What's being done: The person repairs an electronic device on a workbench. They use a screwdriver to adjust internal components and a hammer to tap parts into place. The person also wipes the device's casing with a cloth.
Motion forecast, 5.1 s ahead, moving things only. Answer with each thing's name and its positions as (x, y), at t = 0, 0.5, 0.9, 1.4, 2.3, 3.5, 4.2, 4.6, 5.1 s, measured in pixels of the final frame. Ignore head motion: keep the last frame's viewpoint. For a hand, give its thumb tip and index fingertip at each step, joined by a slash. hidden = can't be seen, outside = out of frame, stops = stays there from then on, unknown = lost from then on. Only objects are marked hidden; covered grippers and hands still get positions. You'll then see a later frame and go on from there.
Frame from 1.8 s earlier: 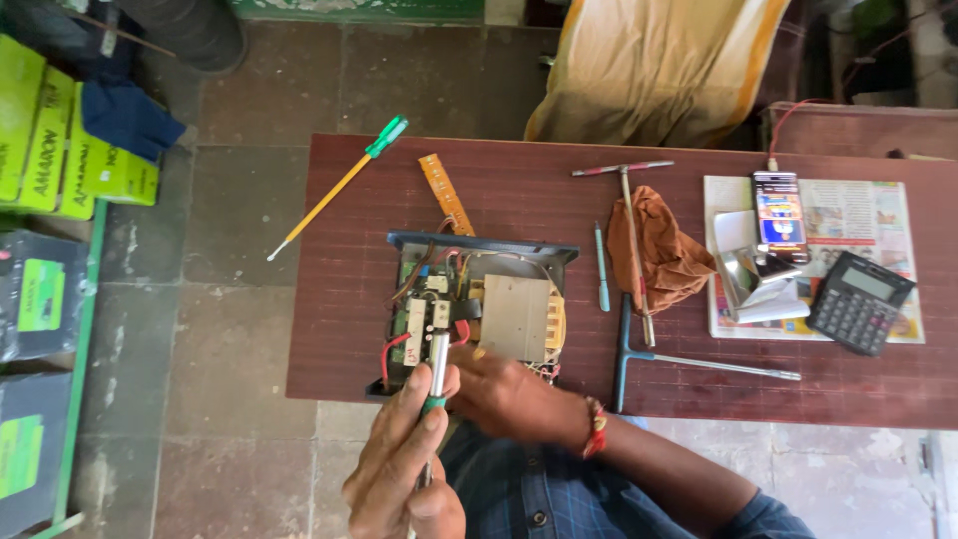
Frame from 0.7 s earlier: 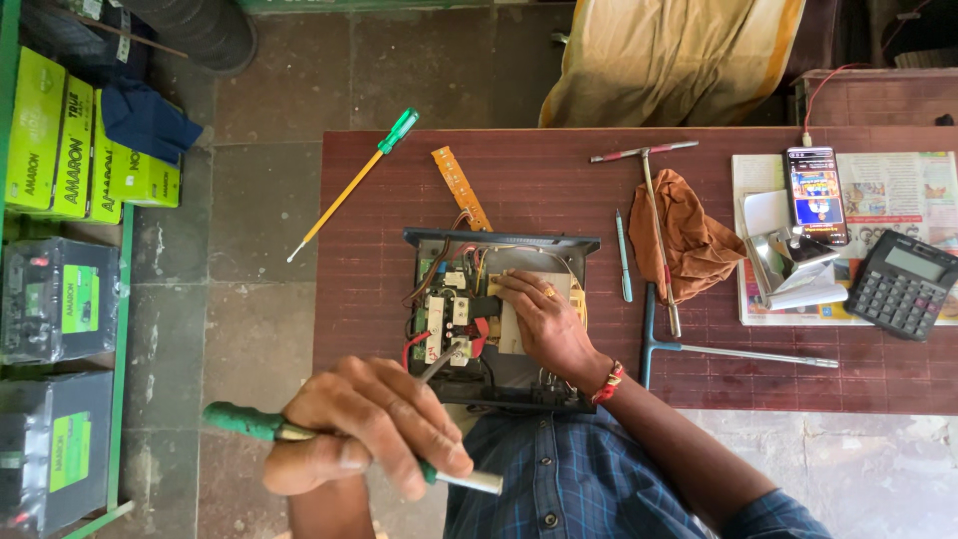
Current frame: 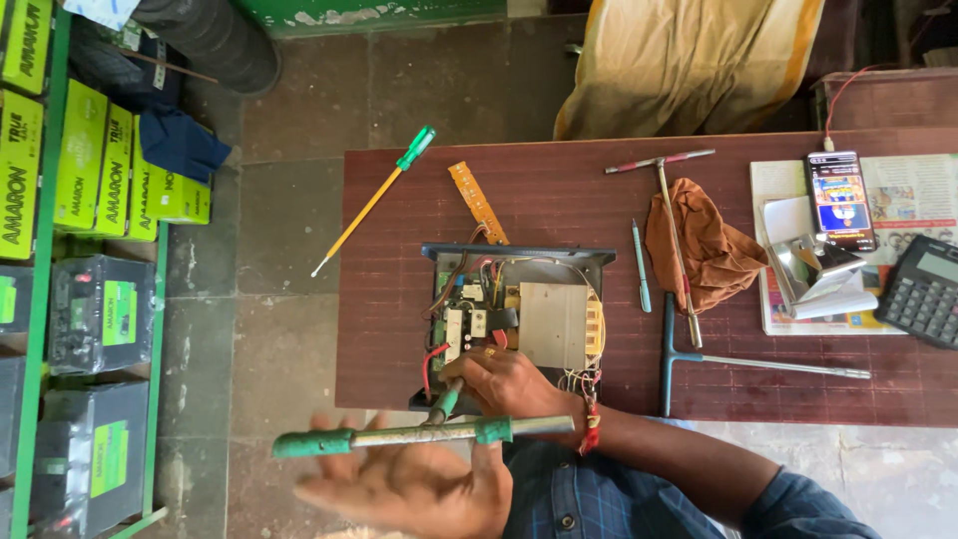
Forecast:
T-handle socket wrench with green grips: (430, 430) (408, 459) (397, 443) (401, 421) (398, 417) (480, 343) (461, 396) (457, 408) (434, 411)
left hand: (492, 419)/(296, 475) (500, 426)/(460, 475) (484, 418)/(462, 458) (470, 433)/(402, 392) (417, 457)/(449, 395) (492, 422)/(490, 393) (469, 434)/(472, 428) (471, 419)/(440, 404) (459, 422)/(444, 388)
right hand: (458, 393)/(448, 374) (495, 382)/(478, 340) (526, 303)/(524, 272) (528, 300)/(528, 272) (527, 299)/(526, 269) (508, 332)/(510, 317) (491, 377)/(471, 359) (471, 403)/(461, 382) (465, 400)/(463, 385)

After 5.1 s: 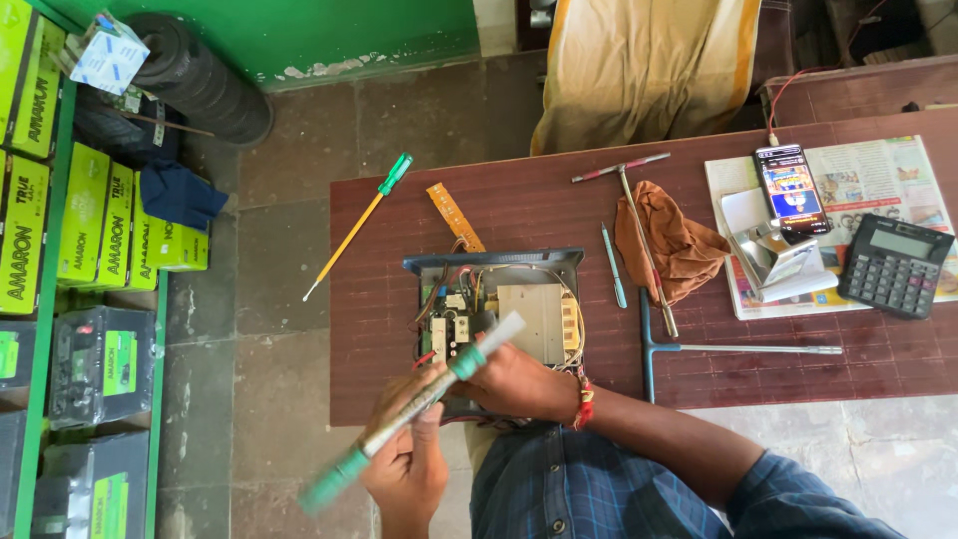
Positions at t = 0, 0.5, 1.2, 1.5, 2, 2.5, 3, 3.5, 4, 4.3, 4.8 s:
T-handle socket wrench with green grips: (422, 401) (417, 420) (410, 411) (412, 407) (414, 402) (414, 397) (414, 417) (434, 396) (409, 420) (397, 420) (399, 404)
left hand: (443, 405)/(427, 371) (432, 403)/(421, 378) (425, 402)/(418, 377) (446, 404)/(418, 367) (421, 403)/(420, 363) (441, 400)/(413, 375) (455, 402)/(422, 377) (443, 392)/(421, 351) (414, 486)/(390, 398) (309, 451)/(371, 422) (344, 406)/(341, 368)
right hand: (455, 396)/(452, 381) (448, 398)/(446, 383) (452, 400)/(440, 377) (452, 392)/(447, 377) (456, 393)/(447, 377) (453, 402)/(437, 373) (457, 399)/(448, 381) (466, 391)/(448, 381) (470, 378)/(443, 364) (467, 306)/(448, 290) (471, 462)/(410, 397)

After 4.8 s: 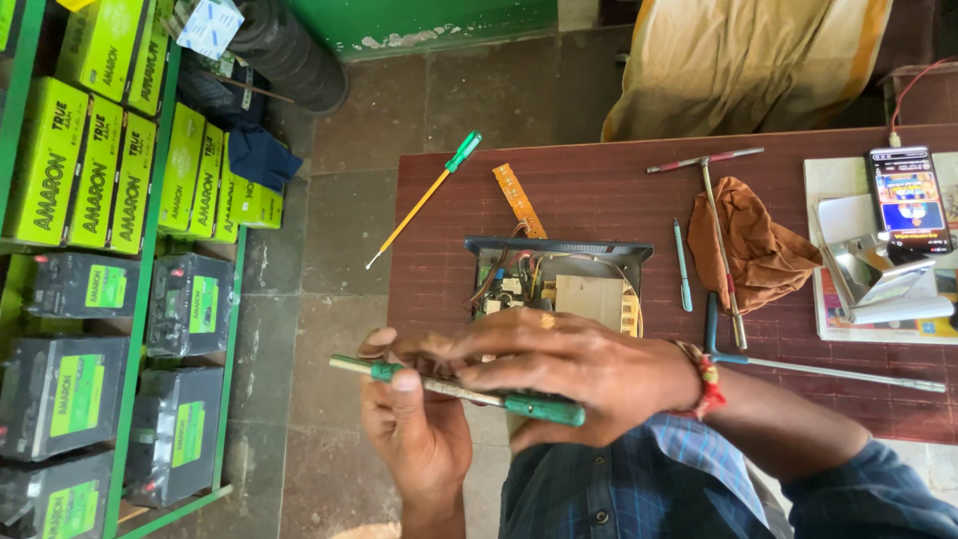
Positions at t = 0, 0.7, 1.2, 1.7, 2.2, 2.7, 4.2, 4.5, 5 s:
T-handle socket wrench with green grips: (452, 388) (468, 384) (535, 402) (505, 418) (562, 424) (548, 410) (532, 392) (543, 396) (567, 438)
left hand: (398, 381)/(397, 343) (423, 358)/(414, 330) (528, 410)/(540, 331) (436, 432)/(508, 335) (505, 395)/(562, 350) (517, 373)/(588, 374) (505, 346)/(550, 379) (525, 352)/(573, 392) (509, 385)/(582, 399)
right hand: (521, 457)/(466, 384) (514, 462)/(454, 410) (537, 443)/(492, 375) (554, 459)/(546, 406) (590, 475)/(591, 436) (540, 456)/(566, 445) (523, 432)/(543, 418) (526, 432)/(546, 419) (594, 499)/(615, 492)

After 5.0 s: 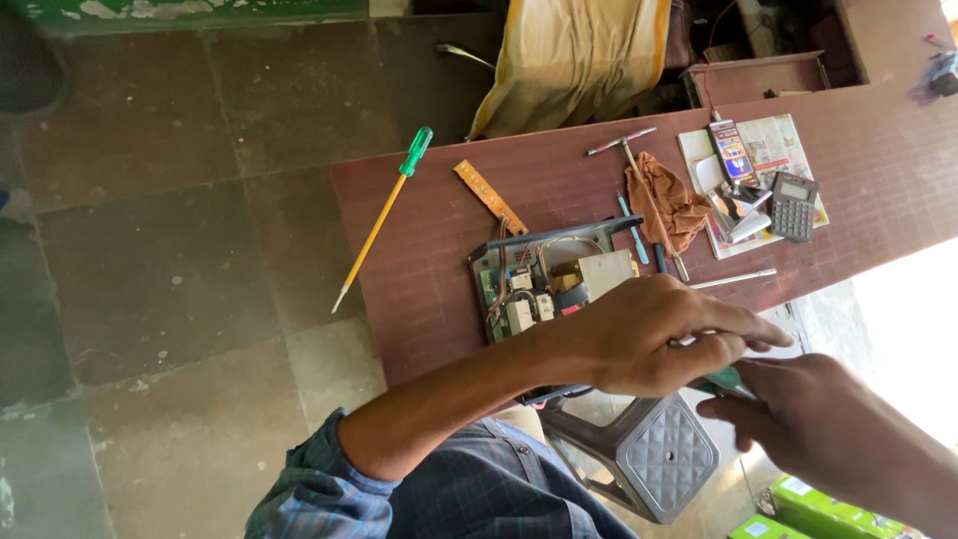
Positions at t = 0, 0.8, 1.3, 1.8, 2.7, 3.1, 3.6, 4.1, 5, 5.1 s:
T-handle socket wrench with green grips: (714, 377) (731, 381) (728, 372) (718, 361) (680, 343) (654, 344) (719, 339) (706, 323) (723, 273) (718, 274)
left hand: (727, 351)/(777, 338) (732, 379)/(778, 344) (720, 382)/(760, 336) (729, 409)/(727, 307) (662, 345)/(713, 314) (658, 336)/(738, 314) (708, 360)/(779, 304) (707, 347)/(770, 279) (706, 316)/(752, 267) (698, 309)/(749, 266)
right hand: (718, 415)/(718, 403) (721, 396)/(724, 379) (737, 386)/(728, 371) (738, 352)/(707, 346) (659, 362)/(682, 358) (667, 362)/(670, 350) (711, 354)/(710, 327) (709, 327)/(713, 308) (719, 278)/(710, 270) (720, 278)/(716, 271)

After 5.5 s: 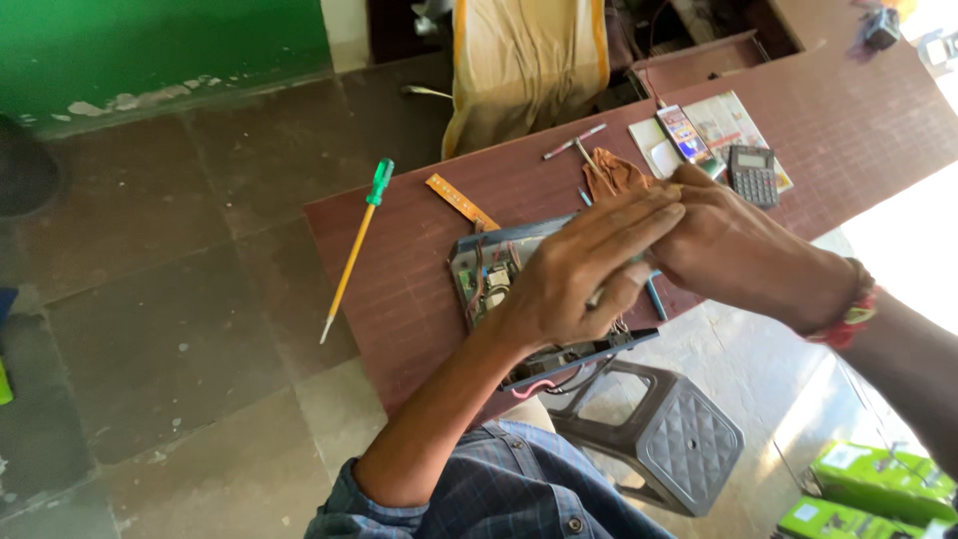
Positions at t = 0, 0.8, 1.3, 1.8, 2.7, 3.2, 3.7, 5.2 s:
T-handle socket wrench with green grips: (656, 247) (681, 267) (666, 259) (646, 250) (619, 271) (648, 293) (691, 321) (646, 305)
left hand: (642, 267)/(670, 207) (715, 352)/(707, 235) (703, 337)/(700, 239) (541, 357)/(522, 314) (506, 399)/(495, 383) (515, 400)/(507, 382) (518, 390)/(512, 376) (524, 402)/(503, 388)
right hand: (659, 251)/(663, 251) (678, 281)/(660, 276) (690, 254)/(655, 236) (681, 240)/(631, 210) (613, 320)/(608, 255) (644, 309)/(639, 296) (728, 337)/(695, 328) (633, 320)/(651, 287)

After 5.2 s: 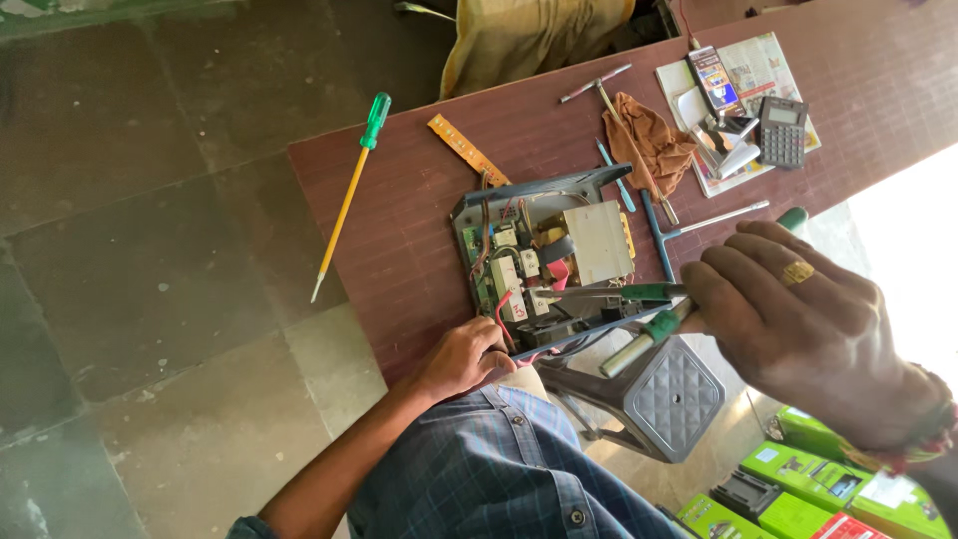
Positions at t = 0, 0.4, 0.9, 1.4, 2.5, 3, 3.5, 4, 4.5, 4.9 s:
T-handle socket wrench with green grips: (686, 290) (680, 288) (672, 284) (728, 295) (727, 317) (723, 322) (692, 311) (687, 316) (713, 300) (740, 303)
left hand: (517, 369)/(495, 352) (516, 369)/(493, 349) (518, 367)/(494, 350) (523, 367)/(508, 348) (526, 367)/(515, 348) (516, 364)/(506, 350) (516, 370)/(506, 355) (520, 370)/(508, 355) (525, 371)/(515, 352) (540, 367)/(528, 322)
right hand: (667, 306)/(696, 271) (660, 287)/(701, 264) (678, 280)/(715, 286) (730, 308)/(738, 284) (758, 339)/(724, 320) (731, 338)/(734, 312) (719, 354)/(691, 335) (710, 346)/(681, 339) (738, 322)/(723, 308) (744, 282)/(727, 279)

